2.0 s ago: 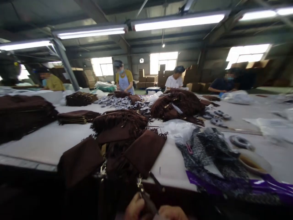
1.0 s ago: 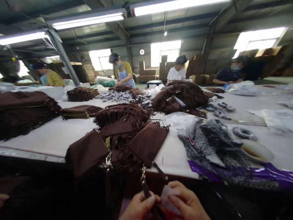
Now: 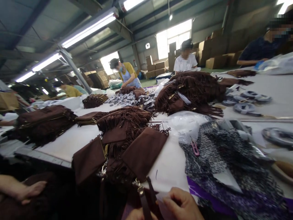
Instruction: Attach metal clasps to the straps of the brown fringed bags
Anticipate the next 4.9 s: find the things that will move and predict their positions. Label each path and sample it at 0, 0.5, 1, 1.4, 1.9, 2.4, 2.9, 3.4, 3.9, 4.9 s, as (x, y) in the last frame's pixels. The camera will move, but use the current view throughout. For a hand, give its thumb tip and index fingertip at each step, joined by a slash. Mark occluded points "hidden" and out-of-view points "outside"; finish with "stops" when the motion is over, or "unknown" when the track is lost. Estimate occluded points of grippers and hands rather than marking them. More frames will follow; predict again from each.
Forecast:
brown strap with metal clasp: (141, 194) (148, 183) (145, 191) (135, 195) (122, 202) (130, 203) (129, 205) (131, 206) (139, 211) (133, 215)
translucent white wrapping sheet: (163, 204) (164, 206) (160, 219) outside outside outside outside outside outside outside
right hand: (164, 196)/(166, 206) (161, 198)/(166, 209) (161, 216)/outside outside outside outside outside/(138, 212) (134, 219)/(137, 219) (145, 218)/(146, 218) (131, 195)/(133, 201)

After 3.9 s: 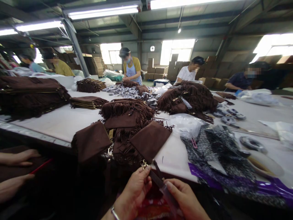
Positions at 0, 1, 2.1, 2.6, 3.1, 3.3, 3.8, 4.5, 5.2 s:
brown strap with metal clasp: (157, 180) (151, 183) (153, 181) (149, 180) (138, 176) (133, 180) (135, 185) (140, 183) (143, 178)
translucent white wrapping sheet: (170, 199) (153, 187) (153, 181) (148, 177) (140, 170) (137, 173) (139, 177) (144, 173) (145, 173)
left hand: (151, 167)/(149, 169) (146, 179)/(148, 180) (145, 175)/(147, 178) (140, 160)/(144, 164) (144, 174)/(141, 180) (138, 177)/(139, 180) (138, 181)/(144, 187) (143, 171)/(148, 181) (138, 182)/(142, 181)
right hand: (166, 182)/(162, 187) (148, 168)/(149, 174) (151, 189)/(151, 195) (151, 200)/(151, 197) unknown

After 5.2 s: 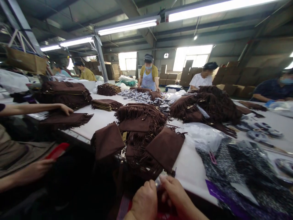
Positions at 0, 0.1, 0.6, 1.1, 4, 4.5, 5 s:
brown strap with metal clasp: (156, 186) (157, 188) (157, 195) (158, 196) hidden hidden hidden
left hand: (150, 189)/(154, 189) (149, 192)/(153, 188) (162, 186)/(163, 195) (162, 182)/(162, 192) unknown
right hand: (160, 175)/(161, 187) (161, 173)/(161, 184) (164, 174)/(164, 183) (167, 174)/(162, 177) unknown

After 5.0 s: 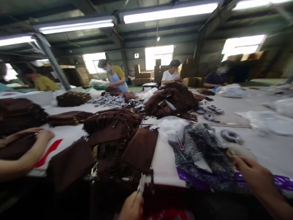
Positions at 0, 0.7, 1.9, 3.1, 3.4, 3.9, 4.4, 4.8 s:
brown strap with metal clasp: hidden (133, 197) (132, 202) (133, 200) (133, 199) (133, 200) (132, 202) (133, 205)
right hand: (230, 158)/(228, 159) (130, 195)/(137, 202) (130, 193)/(131, 184) (133, 197)/(135, 187) (134, 197)/(137, 185) (132, 199)/(135, 186) (135, 202)/(135, 191) (138, 201)/(139, 200)

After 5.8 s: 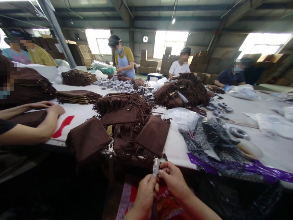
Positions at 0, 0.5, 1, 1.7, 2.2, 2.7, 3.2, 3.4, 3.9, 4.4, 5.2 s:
brown strap with metal clasp: (155, 179) (155, 180) (153, 175) (159, 175) (156, 173) (156, 174) (159, 176) (159, 175) (158, 174) (158, 175) (158, 177)
left hand: (156, 173)/(159, 182) (156, 173)/(159, 180) (154, 170)/(158, 177) (161, 173)/(162, 186) (150, 181)/(153, 172) (151, 183)/(153, 172) (155, 175)/(158, 177) stops
right hand: (158, 171)/(161, 168) (159, 170)/(160, 169) (164, 167)/(164, 170) (158, 168)/(161, 177) (159, 180)/(159, 179) (154, 174)/(157, 181) (157, 177)/(154, 179) (157, 176)/(155, 179) (156, 175)/(154, 178) (156, 176)/(154, 179) (157, 177)/(156, 183)

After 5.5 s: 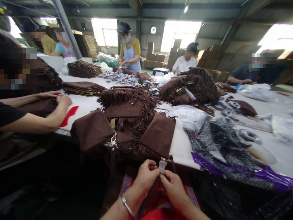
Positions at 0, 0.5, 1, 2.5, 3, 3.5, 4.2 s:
left hand: (159, 171)/(157, 166) (161, 168)/(159, 166) (164, 169)/(161, 166) (164, 167)/(162, 175) (163, 167)/(162, 172) (168, 170)/(167, 177) (165, 167)/(166, 174)
right hand: (159, 174)/(155, 175) (161, 166)/(165, 172) (162, 163)/(165, 171) (169, 159)/(169, 167) (169, 167)/(166, 165) (166, 164)/(164, 167) (168, 165)/(164, 166)

